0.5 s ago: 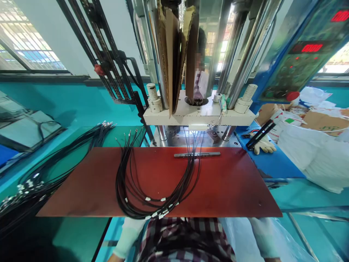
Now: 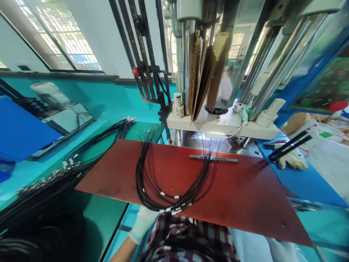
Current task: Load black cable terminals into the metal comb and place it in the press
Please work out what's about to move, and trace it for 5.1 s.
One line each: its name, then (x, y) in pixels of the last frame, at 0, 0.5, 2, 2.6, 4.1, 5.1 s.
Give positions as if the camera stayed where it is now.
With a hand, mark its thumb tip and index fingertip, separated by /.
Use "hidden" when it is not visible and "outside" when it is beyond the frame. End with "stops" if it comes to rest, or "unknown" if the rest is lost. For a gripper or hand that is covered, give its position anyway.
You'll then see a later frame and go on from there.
bunch of black cables with terminals: (141, 191) (144, 185) (264, 240) (290, 238) (273, 238) (258, 243)
right hand: (265, 224)/(272, 213) (205, 243)/(195, 215) unknown

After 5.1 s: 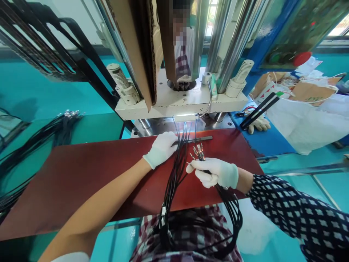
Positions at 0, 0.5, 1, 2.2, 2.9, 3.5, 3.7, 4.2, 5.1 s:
metal comb bar: (192, 140) (134, 159) (179, 158) (173, 155) (175, 148) (173, 154) (174, 153) (174, 155) (175, 156)
bunch of black cables with terminals: (236, 218) (229, 221) (225, 227) (212, 223) (211, 223) (211, 218) (208, 218) (211, 217) (211, 218)
left hand: (177, 146)/(175, 145) (132, 163)/(126, 168) (182, 147)/(183, 164) (174, 146)/(175, 162) (175, 150)/(172, 162) (174, 147)/(175, 162) (173, 147)/(176, 161) (173, 148)/(176, 162) (175, 151)/(176, 164)
right hand: (193, 164)/(189, 173) (189, 187)/(199, 191) (176, 179)/(179, 187) (175, 171)/(176, 181) (172, 174)/(178, 178) (179, 169)/(183, 169) (178, 167)/(181, 175) (177, 169)/(184, 172) (179, 163)/(183, 169)

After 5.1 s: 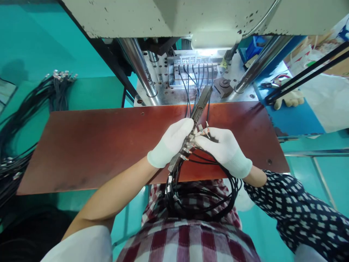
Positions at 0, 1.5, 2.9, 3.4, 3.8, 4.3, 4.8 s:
metal comb bar: (191, 128) (192, 129) (196, 132) (194, 136) (196, 138) stops
bunch of black cables with terminals: (233, 195) (237, 191) (240, 189) (248, 189) (252, 192) (252, 193) (249, 191)
left hand: (194, 121)/(192, 137) (195, 122)/(195, 136) (200, 127)/(194, 140) (198, 128)/(197, 140) (200, 129)/(199, 142) (202, 133)/(201, 143) (202, 134)/(200, 145)
right hand: (196, 137)/(200, 144) (217, 133)/(211, 148) (209, 135)/(205, 138) (243, 137)/(230, 130) (241, 139)/(224, 135) (231, 137)/(232, 149) (211, 135)/(223, 146)

